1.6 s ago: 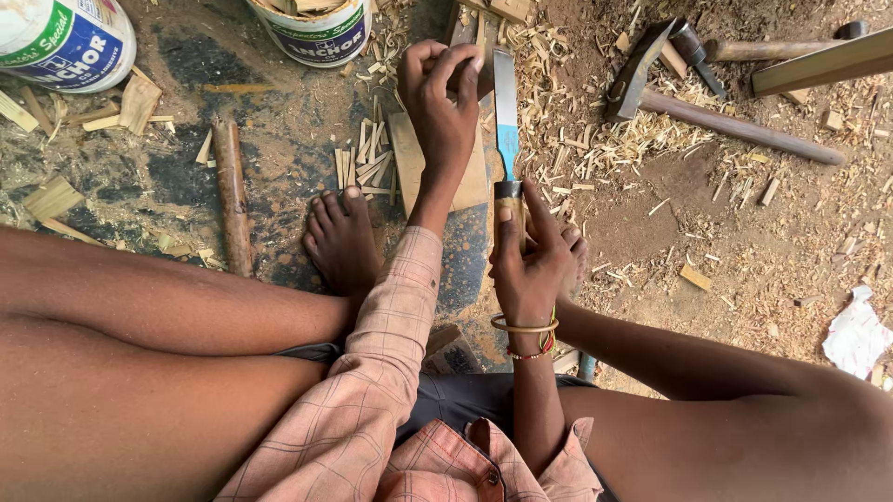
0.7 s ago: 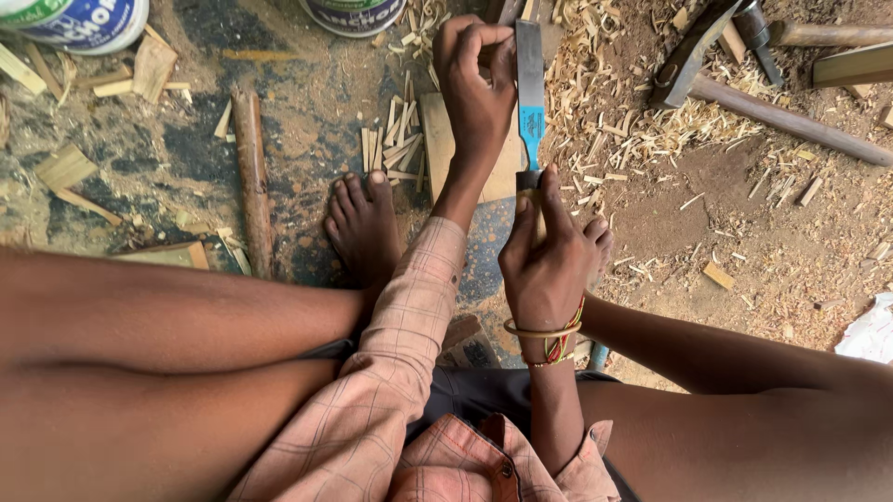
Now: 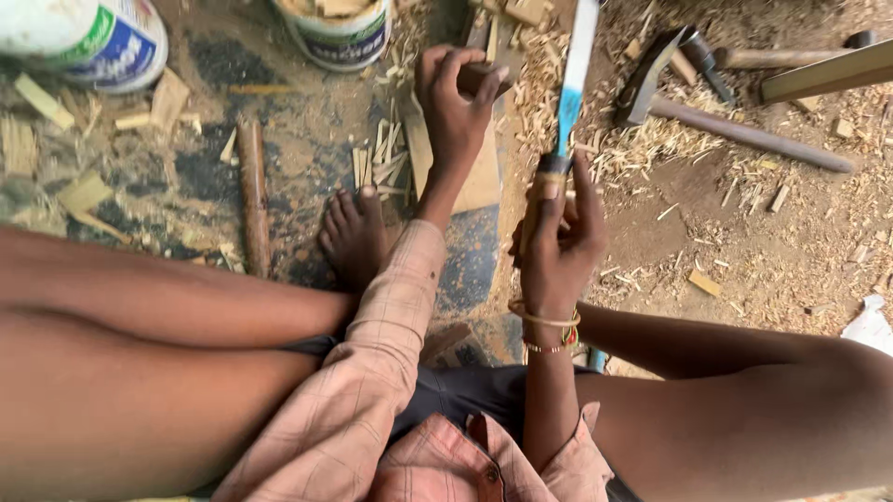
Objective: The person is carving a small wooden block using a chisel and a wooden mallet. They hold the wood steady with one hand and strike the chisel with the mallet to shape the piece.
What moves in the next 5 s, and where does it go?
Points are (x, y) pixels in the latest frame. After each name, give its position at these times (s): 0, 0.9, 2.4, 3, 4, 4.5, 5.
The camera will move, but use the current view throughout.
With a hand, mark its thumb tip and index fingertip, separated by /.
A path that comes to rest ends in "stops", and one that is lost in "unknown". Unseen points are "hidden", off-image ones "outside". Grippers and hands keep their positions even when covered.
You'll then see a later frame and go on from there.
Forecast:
blue-bladed chisel with wooden handle: (562, 139) (509, 141) (613, 137) outside (607, 20) (591, 23) outside
thin wooden sliver: (491, 42) (401, 137) hidden hidden hidden hidden hidden
small pale wooden block: hidden hidden outside (466, 8) (499, 66) (494, 70) (507, 70)
left hand: (496, 75)/(476, 62) (412, 150)/(386, 139) outside (479, 14)/outside (496, 50)/(502, 35) (490, 48)/(498, 40) (502, 44)/(507, 30)
right hand: (548, 190)/(583, 150) (512, 189)/(525, 152) (646, 239)/(594, 186) outside outside outside outside

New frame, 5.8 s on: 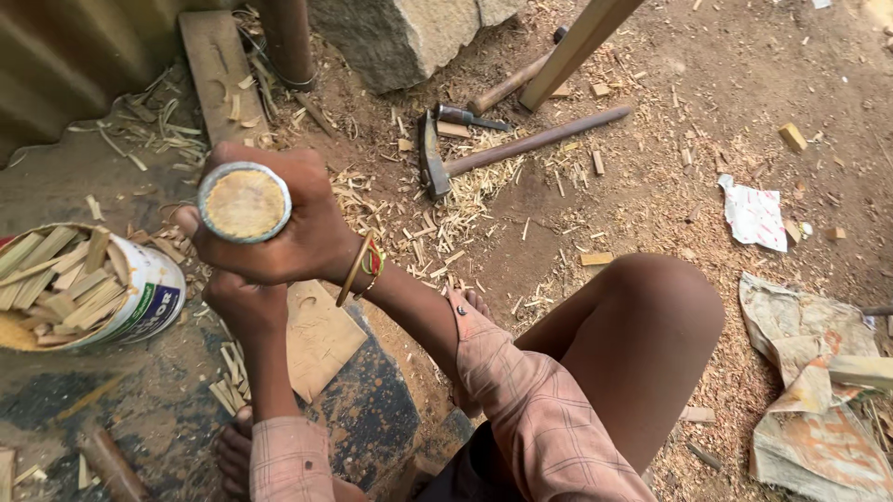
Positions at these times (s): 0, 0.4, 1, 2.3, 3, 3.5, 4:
blue-bladed chisel with wooden handle: (246, 206) (243, 212) (240, 227) (262, 202) (279, 201) (320, 201) (285, 204)
small pale wooden block: hidden hidden (269, 250) (273, 247) (277, 250) (297, 233) (281, 250)
left hand: (271, 241)/(255, 247) (272, 245)/(255, 243) (255, 247)/(250, 234) (268, 242)/(254, 229) (257, 245)/(256, 232) (294, 226)/(294, 216) (264, 247)/(266, 228)
right hand: (187, 231)/(216, 215) (182, 218)/(217, 211) (214, 174)/(252, 167) (224, 132)/(231, 111) (236, 142)/(250, 134) (289, 135)/(311, 106) (255, 145)/(272, 133)

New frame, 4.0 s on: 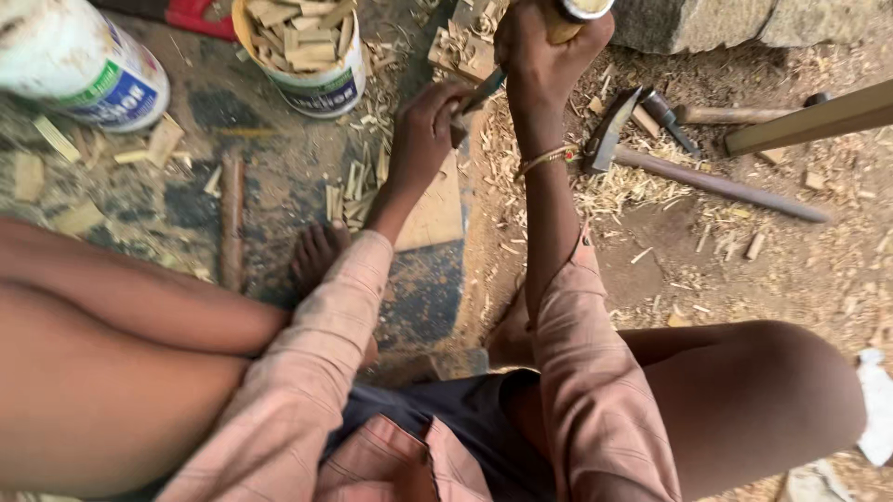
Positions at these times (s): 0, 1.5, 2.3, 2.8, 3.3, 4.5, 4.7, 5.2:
blue-bladed chisel with wooden handle: (505, 72) (533, 61) (522, 59) (524, 54) (526, 49) (513, 46) (505, 54) (499, 58)
small pale wooden block: (460, 117) (468, 100) (465, 112) (468, 110) (473, 99) (470, 104) (473, 110) (462, 111)
left hand: (449, 105)/(463, 90) (444, 93)/(455, 80) (459, 95)/(465, 85) (462, 91)/(468, 93) (468, 97)/(472, 92) (466, 101)/(468, 98) (463, 105)/(470, 100) (460, 94)/(469, 92)
right hand: outside (578, 0)/outside (580, 2)/outside unknown

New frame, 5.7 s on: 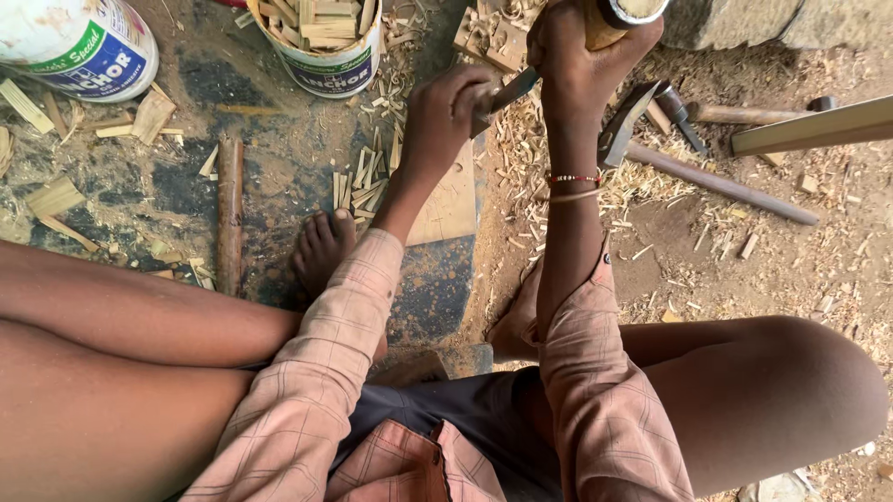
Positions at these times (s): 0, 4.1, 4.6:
blue-bladed chisel with wooden handle: (536, 74) (484, 211) (481, 211)
right hand: (566, 4)/outside (475, 260)/(499, 223) (478, 255)/(498, 217)

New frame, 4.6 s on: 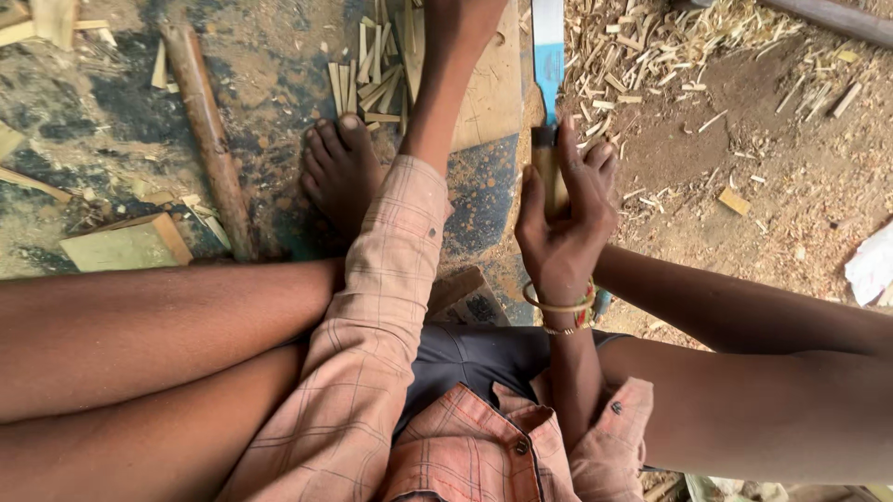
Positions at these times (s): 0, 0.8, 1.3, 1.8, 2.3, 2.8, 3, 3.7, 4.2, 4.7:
blue-bladed chisel with wooden handle: (550, 106) (560, 67) (574, 71) (625, 87) (578, 85) (579, 88) (570, 93) (557, 70) (594, 58) (582, 94)
right hand: (542, 166)/(574, 114) (533, 140)/(574, 91) (562, 138)/(599, 91) (595, 157)/(642, 111) (558, 165)/(602, 117) (561, 161)/(599, 112) (557, 165)/(593, 116) (540, 133)/(574, 86) (565, 138)/(614, 83) (565, 159)/(603, 113)

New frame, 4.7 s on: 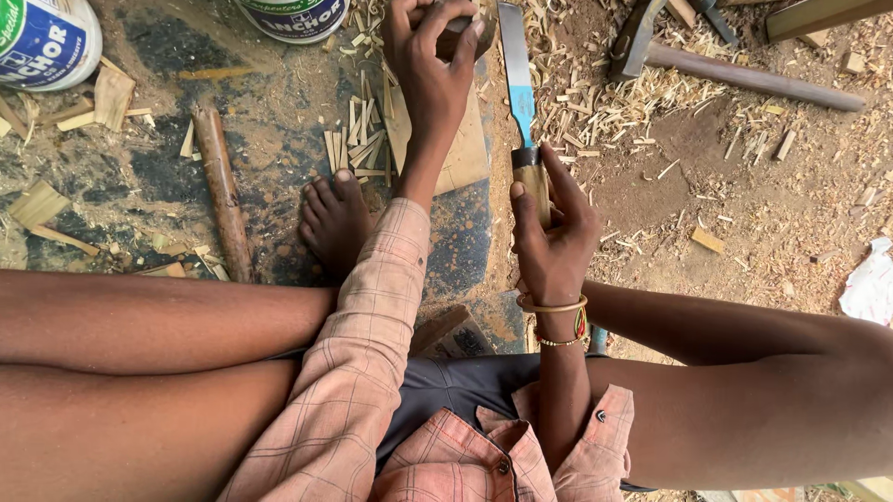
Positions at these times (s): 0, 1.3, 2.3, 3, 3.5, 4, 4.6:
blue-bladed chisel with wooden handle: (525, 131) (495, 124) (528, 122) (508, 124) (504, 127) (497, 120) (544, 98)
small pale wooden block: (477, 11) hidden (471, 8) hidden hidden hidden outside
left hand: (478, 27)/(466, 13) (465, 21)/(440, 10) (464, 22)/(460, 7) unknown
right hand: (519, 186)/(546, 145) (489, 170)/(514, 130) (515, 180)/(549, 141) (499, 181)/(529, 139) (499, 179)/(524, 133) (490, 169)/(516, 130) (523, 167)/(558, 123)

